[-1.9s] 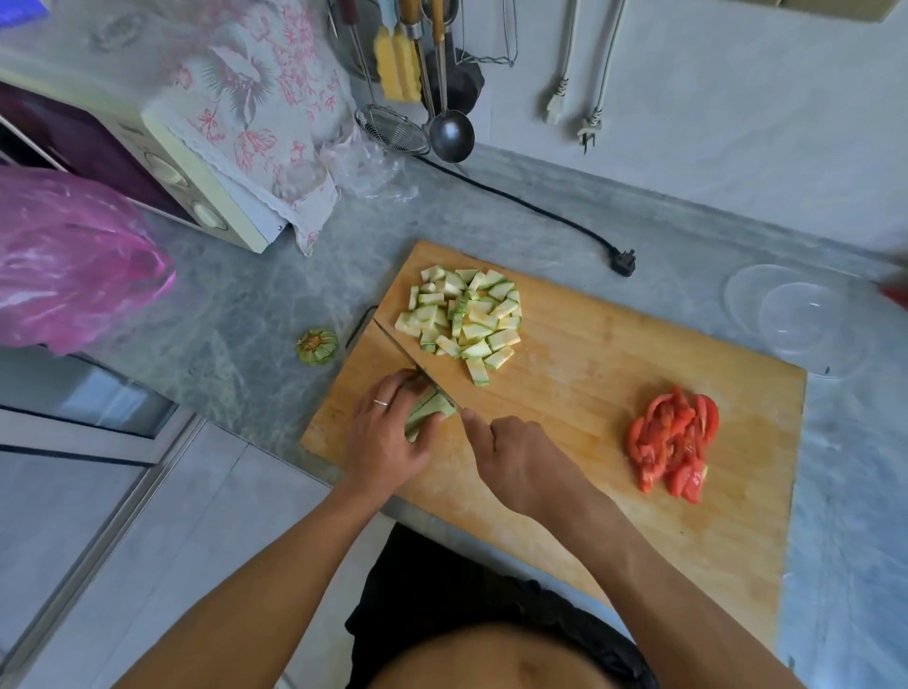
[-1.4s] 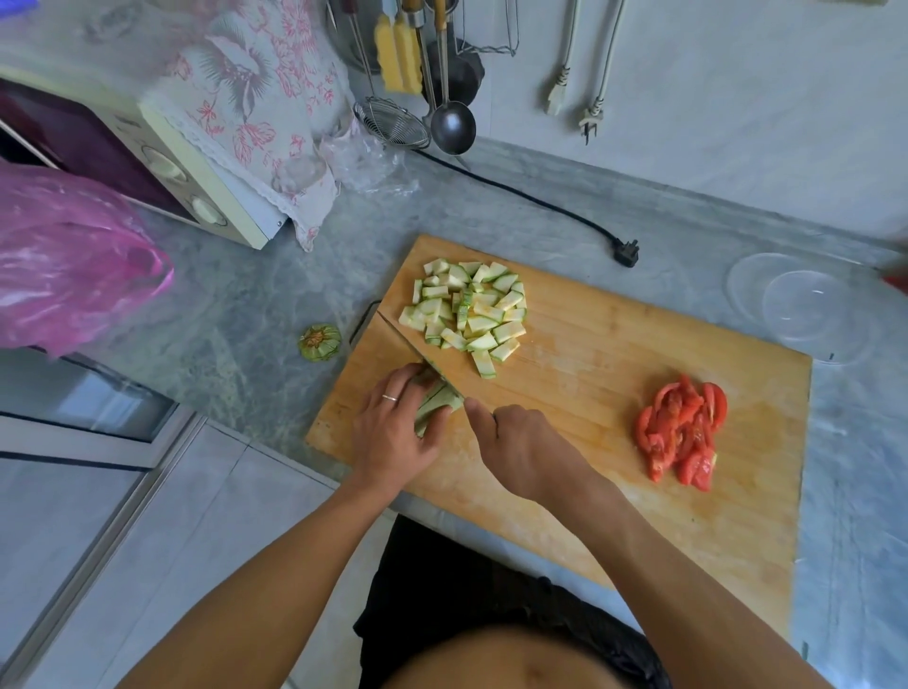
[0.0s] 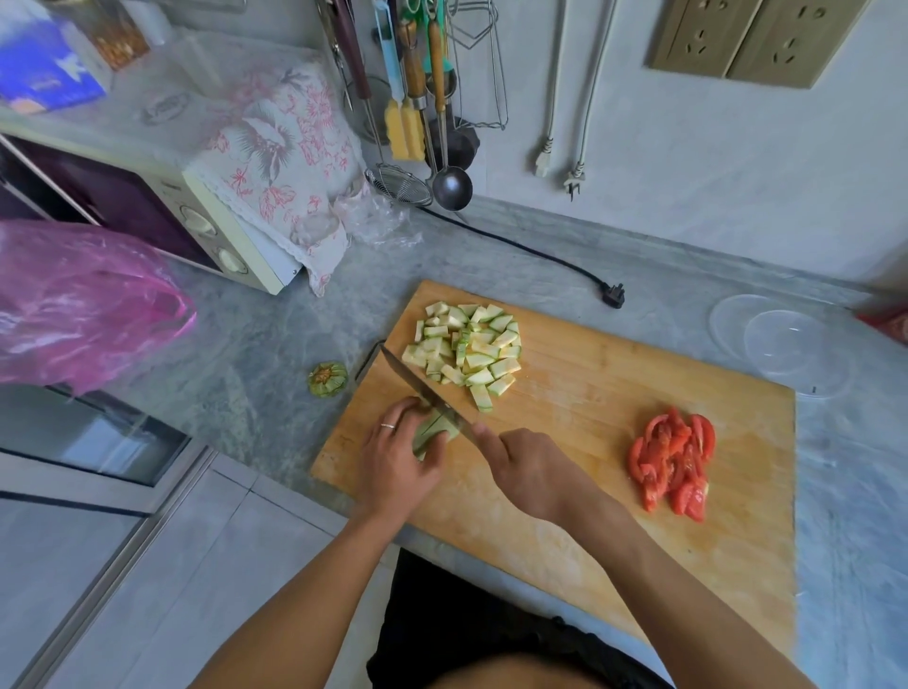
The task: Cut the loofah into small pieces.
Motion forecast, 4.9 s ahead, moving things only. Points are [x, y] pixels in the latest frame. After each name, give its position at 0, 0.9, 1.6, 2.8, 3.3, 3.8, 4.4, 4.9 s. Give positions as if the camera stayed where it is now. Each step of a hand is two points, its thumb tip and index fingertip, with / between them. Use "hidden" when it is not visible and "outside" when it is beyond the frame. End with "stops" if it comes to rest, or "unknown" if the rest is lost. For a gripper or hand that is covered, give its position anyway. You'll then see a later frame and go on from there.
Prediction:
right hand: [473, 422]/[516, 472] [462, 421]/[502, 468] [476, 425]/[509, 474] [476, 416]/[520, 464] [458, 426]/[497, 472] [471, 425]/[502, 476] [481, 409]/[510, 466] [466, 432]/[492, 479]

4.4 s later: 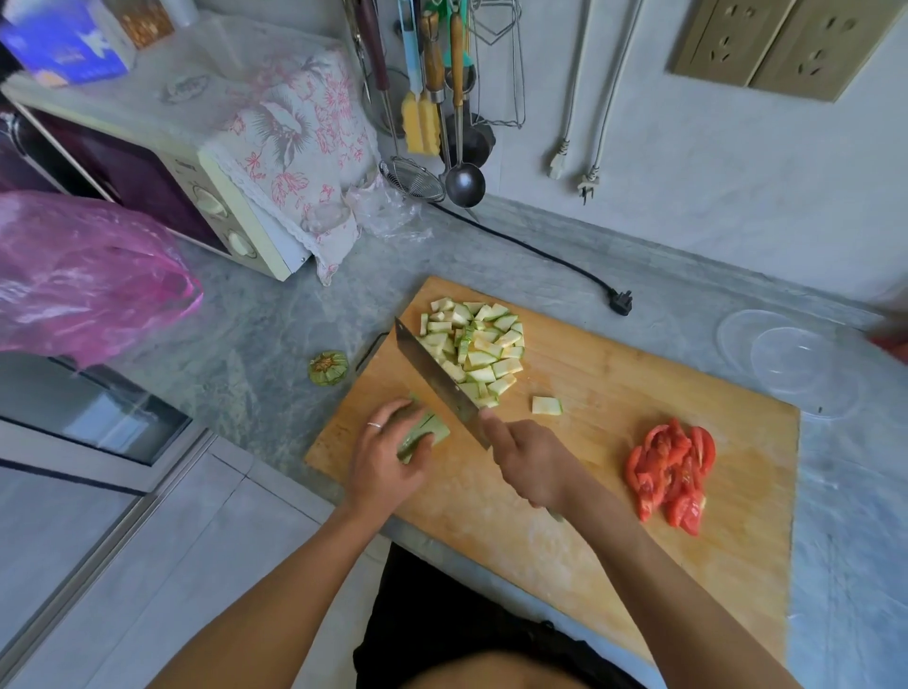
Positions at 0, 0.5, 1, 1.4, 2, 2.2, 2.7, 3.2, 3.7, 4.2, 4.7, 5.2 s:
steel cleaver with blue handle: [450, 393] [427, 408] [425, 402] [421, 399] [423, 403] [432, 414] [456, 398] [444, 405] [429, 395] [433, 394] [466, 402] [465, 399]
left hand: [427, 433]/[423, 410] [428, 436]/[419, 413] [427, 435]/[420, 410] [426, 434]/[420, 412] [429, 436]/[425, 416] [428, 439]/[424, 418] [426, 440]/[421, 415] [437, 432]/[429, 407] [437, 433]/[430, 409] [441, 437]/[435, 415] [440, 436]/[431, 414] [423, 377]/[426, 359]
right hand: [479, 405]/[505, 465] [462, 427]/[485, 477] [464, 428]/[493, 472] [457, 412]/[460, 460] [451, 431]/[487, 481] [466, 447]/[502, 494] [486, 399]/[502, 460] [475, 422]/[519, 474] [457, 420]/[480, 464] [464, 423]/[488, 469] [495, 400]/[509, 454] [490, 421]/[531, 459]

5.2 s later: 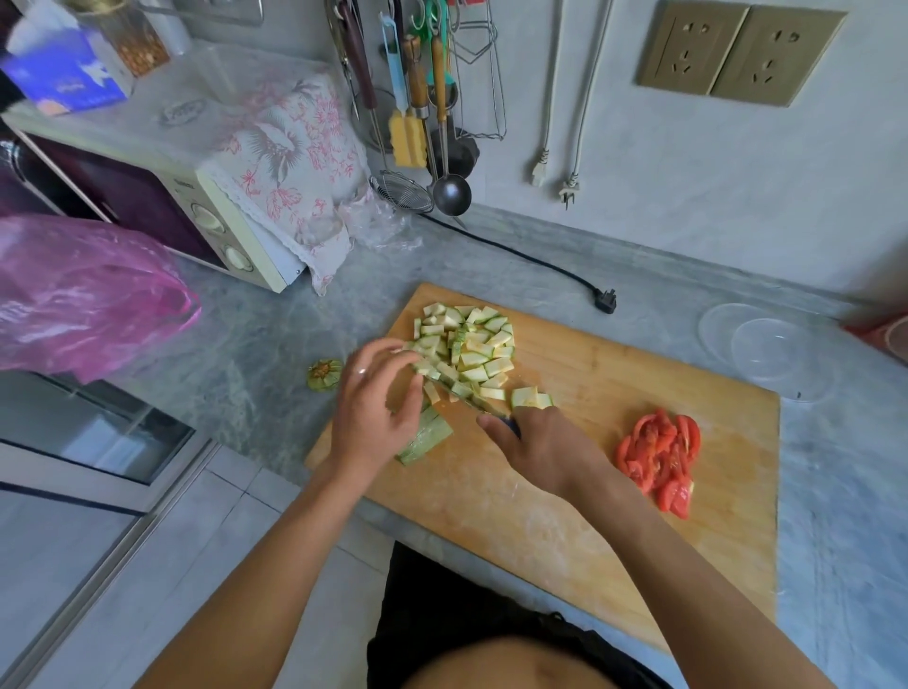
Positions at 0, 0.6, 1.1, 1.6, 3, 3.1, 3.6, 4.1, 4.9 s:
steel cleaver with blue handle: [458, 393] [474, 406] [467, 390] [466, 388] [467, 399] [472, 394] [462, 366] [424, 398] [426, 401]
left hand: [418, 374]/[419, 357] [480, 394]/[463, 363] [480, 354]/[458, 340] [461, 363]/[471, 352] [511, 382]/[509, 380] [501, 367]/[501, 362] [418, 360]/[420, 354] [431, 438]/[413, 415] [432, 433]/[420, 413]
right hand: [482, 414]/[523, 449] [497, 422]/[535, 438] [494, 413]/[534, 425] [492, 409]/[531, 420] [491, 420]/[528, 414] [494, 417]/[533, 417] [495, 390]/[521, 444] [463, 419]/[511, 461] [453, 418]/[499, 465]

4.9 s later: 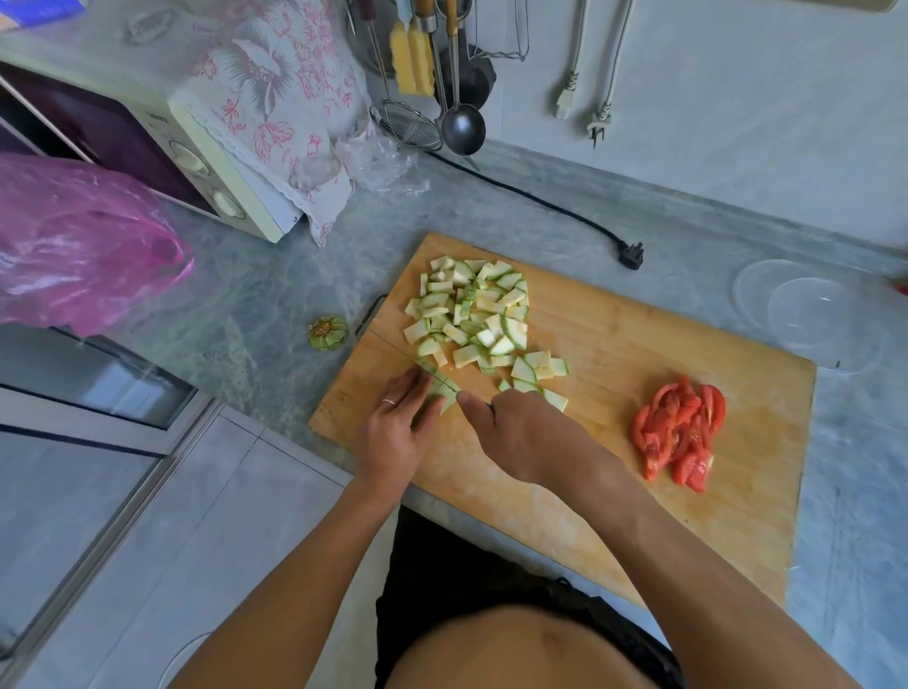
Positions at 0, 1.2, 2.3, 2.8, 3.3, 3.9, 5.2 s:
steel cleaver with blue handle: [431, 372] [459, 368] [424, 377] [429, 378] [462, 378] [431, 387] [453, 383]
bunch of green loofah strips: [431, 396] [433, 398] [428, 405] [426, 407] [428, 407] [418, 409] [419, 407]
right hand: [460, 390]/[509, 441] [491, 369]/[511, 428] [460, 402]/[505, 450] [462, 410]/[504, 457] [502, 377]/[518, 430] [469, 404]/[517, 452] [489, 392]/[509, 451]

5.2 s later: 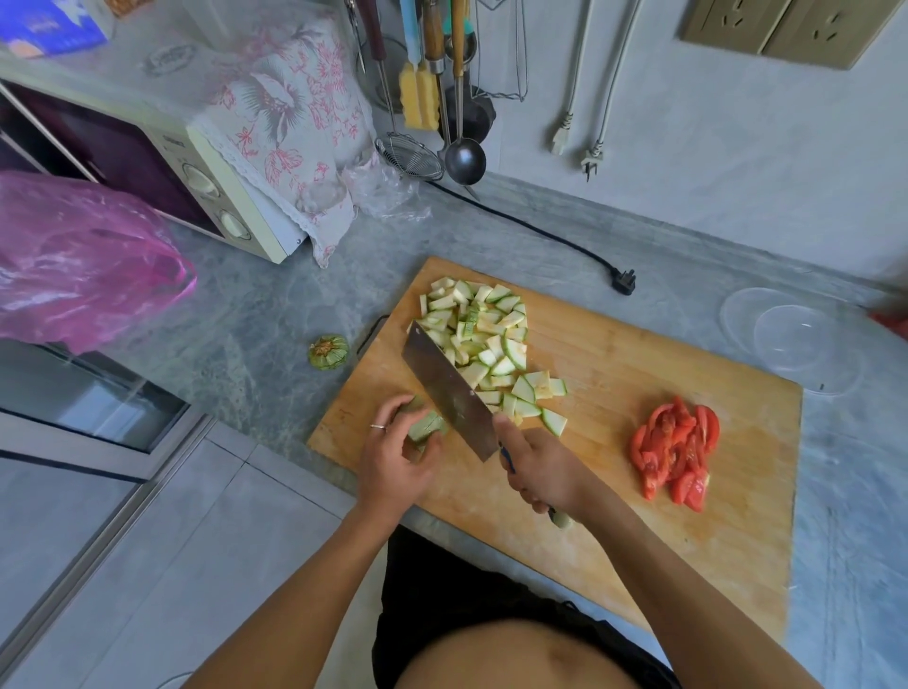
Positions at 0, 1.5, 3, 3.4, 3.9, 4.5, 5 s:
steel cleaver with blue handle: [458, 401] [429, 400] [417, 400] [438, 413] [431, 408] [426, 408] [420, 412]
right hand: [494, 409]/[513, 469] [461, 433]/[500, 481] [448, 427]/[473, 476] [466, 428]/[486, 489] [462, 419]/[499, 480] [451, 423]/[491, 480] [449, 446]/[492, 496]

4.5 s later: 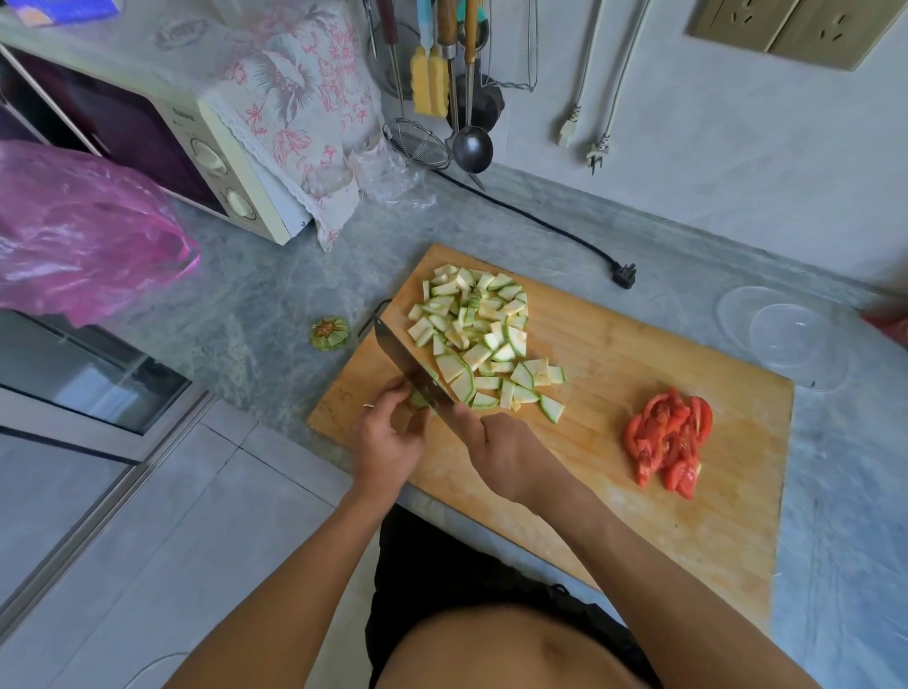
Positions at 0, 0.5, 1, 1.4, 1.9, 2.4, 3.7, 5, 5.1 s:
steel cleaver with blue handle: [427, 385] [422, 389] [416, 373] [452, 381] [428, 393] [421, 390] [422, 384] [448, 387] [450, 383]
right hand: [452, 400]/[489, 458] [449, 423]/[489, 473] [440, 403]/[476, 452] [477, 389]/[484, 452] [455, 405]/[489, 466] [457, 413]/[490, 464] [451, 417]/[476, 465] [479, 391]/[488, 448] [485, 386]/[492, 440]

